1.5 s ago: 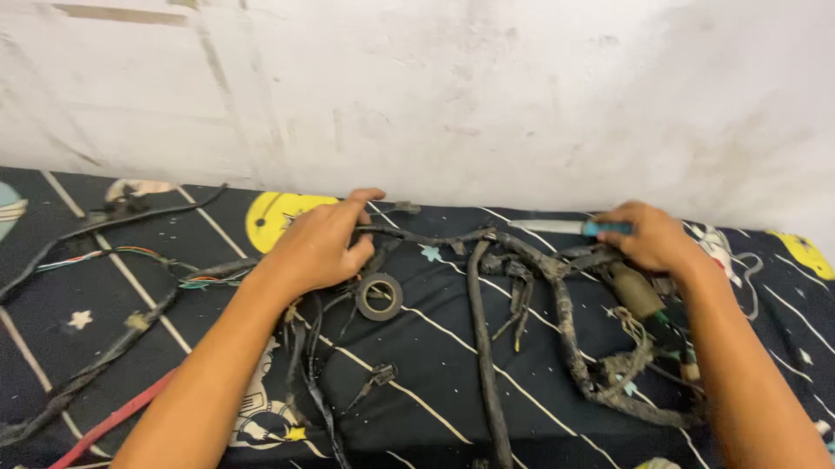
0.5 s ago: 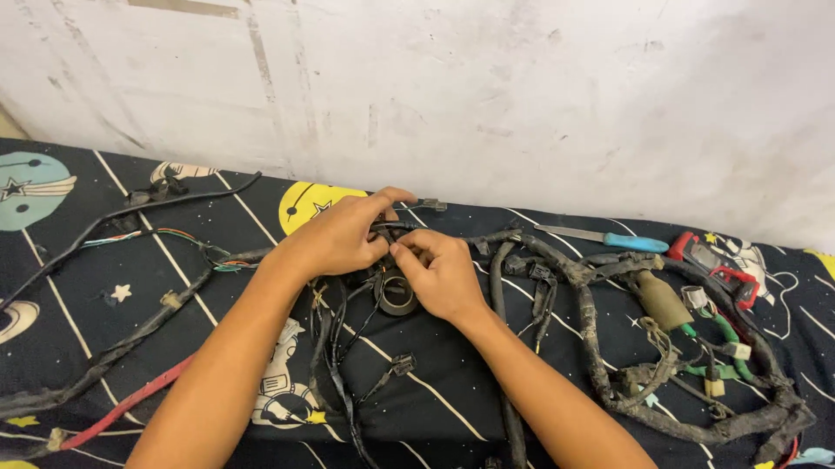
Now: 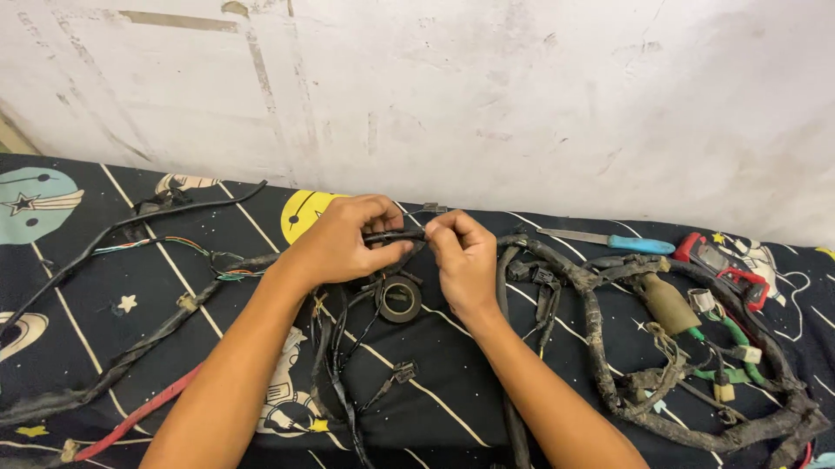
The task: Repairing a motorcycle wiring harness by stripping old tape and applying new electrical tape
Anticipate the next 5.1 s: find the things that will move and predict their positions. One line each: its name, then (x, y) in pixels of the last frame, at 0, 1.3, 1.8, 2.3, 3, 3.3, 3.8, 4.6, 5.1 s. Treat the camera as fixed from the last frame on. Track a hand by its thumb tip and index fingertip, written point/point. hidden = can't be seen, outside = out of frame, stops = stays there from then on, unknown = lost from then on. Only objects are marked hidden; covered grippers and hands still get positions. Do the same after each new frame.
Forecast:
strip of old black tape: hidden hidden hidden hidden hidden hidden hidden (411, 248) (414, 227)
left hand: (402, 247)/(400, 229) (389, 228)/(387, 224) (401, 237)/(411, 215) (401, 232)/(404, 219) (402, 239)/(405, 230) (403, 246)/(404, 242) (395, 228)/(395, 222) (398, 227)/(397, 223) (409, 246)/(398, 249)
right hand: (432, 225)/(424, 234) (416, 234)/(412, 222) (413, 239)/(417, 203) (417, 234)/(413, 233) (434, 228)/(431, 226) (425, 226)/(416, 240) (415, 246)/(417, 246) (401, 267)/(420, 281) (435, 206)/(395, 236)

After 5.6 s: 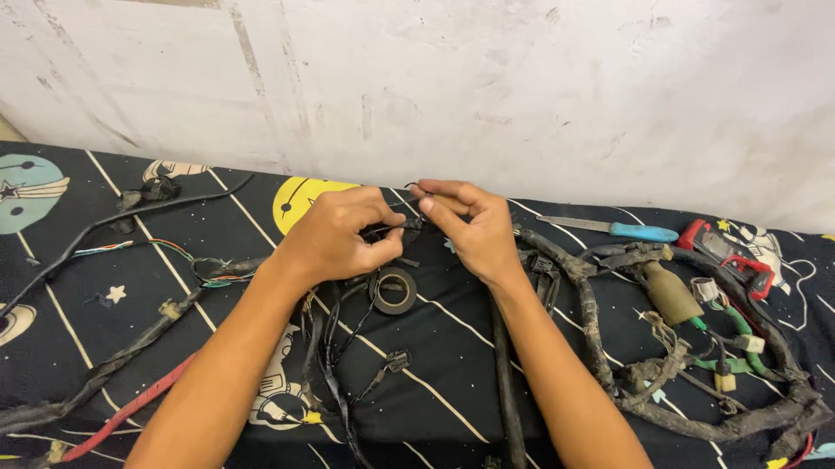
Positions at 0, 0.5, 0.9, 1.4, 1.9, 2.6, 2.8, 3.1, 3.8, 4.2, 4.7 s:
strip of old black tape: (414, 194) (413, 227) (430, 221) hidden hidden (423, 191) (430, 210) (449, 194) (424, 232) stops
left hand: (399, 229)/(395, 230) (386, 213)/(383, 207) (390, 223)/(386, 217) (405, 239)/(393, 239) (407, 241)/(397, 243) (404, 240)/(401, 237) (405, 243)/(405, 233) (410, 232)/(412, 220) (399, 208)/(391, 202) (398, 207)/(390, 202) (399, 216)/(394, 205)
right hand: (418, 205)/(419, 179) (413, 255)/(429, 234) (443, 202)/(441, 196) (435, 185)/(402, 227) (419, 205)/(400, 242) (423, 216)/(424, 189) (427, 207)/(437, 170) (453, 183)/(467, 163) (439, 251)/(428, 230) (437, 295)/(412, 255) (445, 217)/(432, 199)

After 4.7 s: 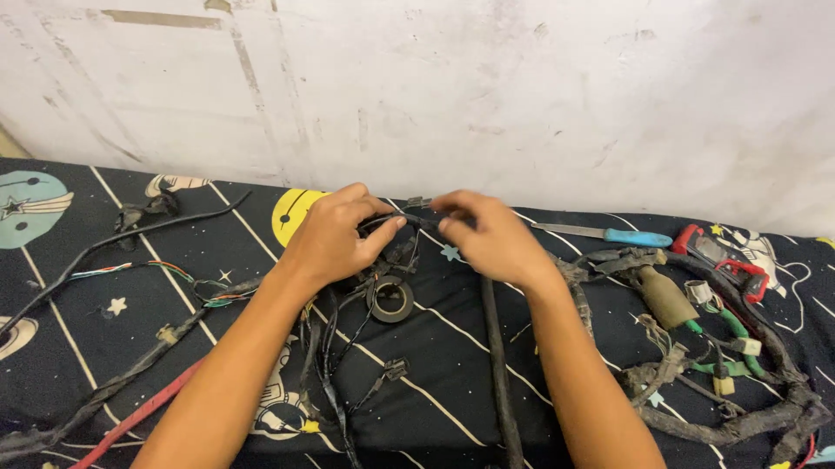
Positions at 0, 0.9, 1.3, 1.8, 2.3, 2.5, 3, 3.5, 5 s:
black motorcycle wiring harness: (425, 224) (429, 218) (430, 220) (429, 213) (429, 205) (430, 207) (430, 210) (433, 216) (436, 202)
strip of old black tape: (416, 238) (414, 208) (413, 194) (421, 193) (431, 185) (421, 192) (421, 203) (420, 184) (442, 185)
left hand: (398, 224)/(393, 214) (402, 219)/(396, 211) (389, 191)/(391, 178) (408, 200)/(398, 191) (407, 198)/(409, 198) (403, 203)/(402, 202) (405, 200)/(402, 203) (416, 192)/(408, 187) (410, 189)/(403, 201)
right hand: (442, 224)/(430, 207) (445, 216)/(431, 197) (434, 200)/(412, 200) (426, 194)/(421, 201) (434, 201)/(438, 211) (425, 234)/(431, 238) (412, 234)/(419, 217) (417, 236)/(433, 222) (423, 229)/(434, 235)

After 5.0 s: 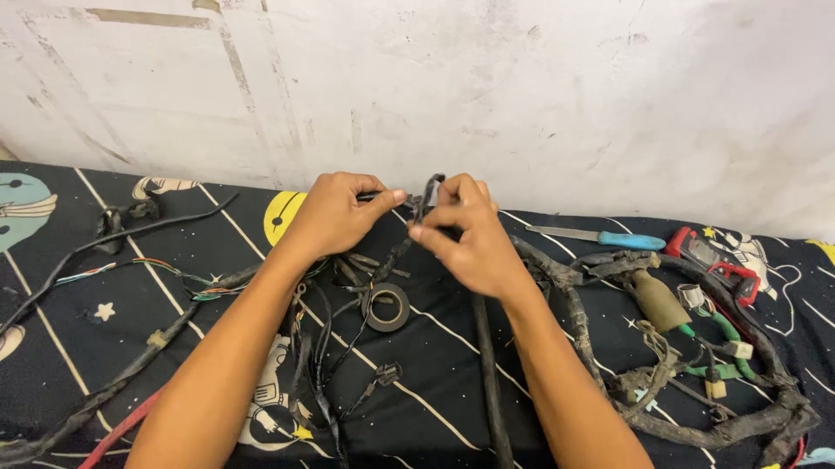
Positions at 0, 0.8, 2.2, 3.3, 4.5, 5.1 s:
black motorcycle wiring harness: (425, 207) (427, 216) (428, 223) (420, 216) (427, 232) (425, 228)
strip of old black tape: (431, 190) (396, 204) (448, 203) hidden hidden hidden
left hand: (399, 194)/(392, 206) (408, 209)/(399, 216) (410, 221)/(404, 237) (403, 198)/(384, 213) (415, 221)/(400, 236) (409, 205)/(397, 235)
right hand: (411, 234)/(423, 240) (435, 218)/(440, 190) (455, 187)/(461, 166) (404, 325)/(350, 264) (427, 249)/(416, 252) (407, 239)/(400, 226)

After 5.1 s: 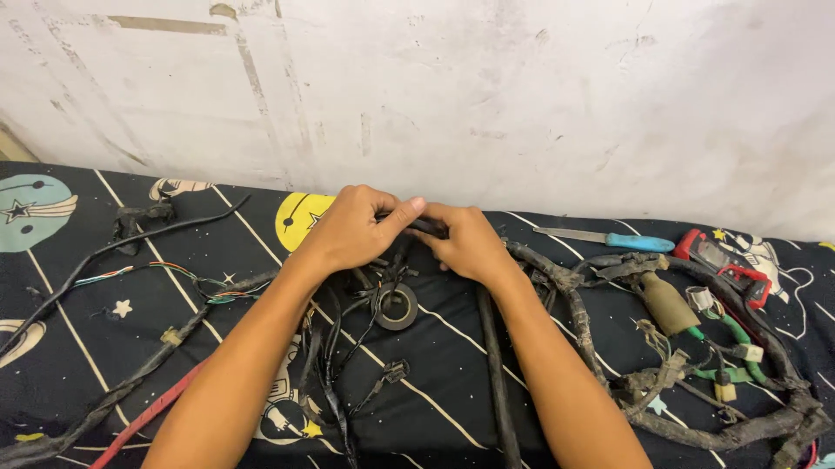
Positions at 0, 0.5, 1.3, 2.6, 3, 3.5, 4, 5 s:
black motorcycle wiring harness: (433, 228) (440, 219) (432, 212) (435, 214) (434, 213) (435, 223) (442, 216) (437, 204)
left hand: (417, 205)/(406, 235) (423, 232)/(408, 233) (413, 205)/(394, 214) (419, 222)/(403, 221) (418, 222)/(405, 220) (422, 232)/(408, 230) (427, 214)/(411, 221) (410, 195)/(389, 212)
right hand: (415, 239)/(408, 226) (444, 208)/(434, 200) (442, 225)/(443, 209) (449, 239)/(443, 204) (447, 229)/(449, 217) (436, 239)/(427, 228) (466, 199)/(459, 180) (422, 259)/(401, 258)

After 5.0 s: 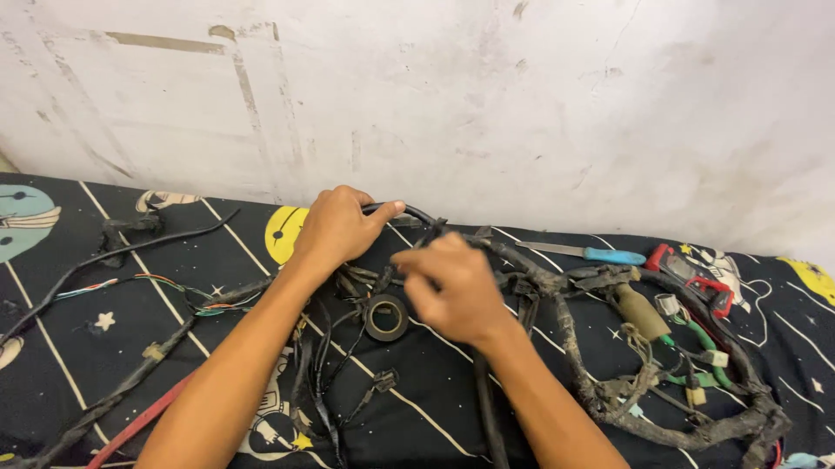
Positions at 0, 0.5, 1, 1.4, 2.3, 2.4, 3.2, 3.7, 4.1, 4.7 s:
left hand: (399, 208)/(379, 225) (406, 222)/(384, 232) (408, 215)/(388, 222) (413, 221)/(393, 225) (409, 223)/(390, 225) (409, 223)/(389, 227) (415, 229)/(398, 232) (413, 227)/(392, 233) (416, 233)/(396, 239) (401, 208)/(381, 225)
right hand: (412, 269)/(392, 268) (395, 264)/(415, 216) (401, 263)/(398, 228) (432, 244)/(436, 228) (402, 277)/(408, 275) (396, 278)/(404, 279) (432, 244)/(433, 237) (423, 246)/(417, 235) (444, 230)/(436, 214) (456, 223)/(458, 194)

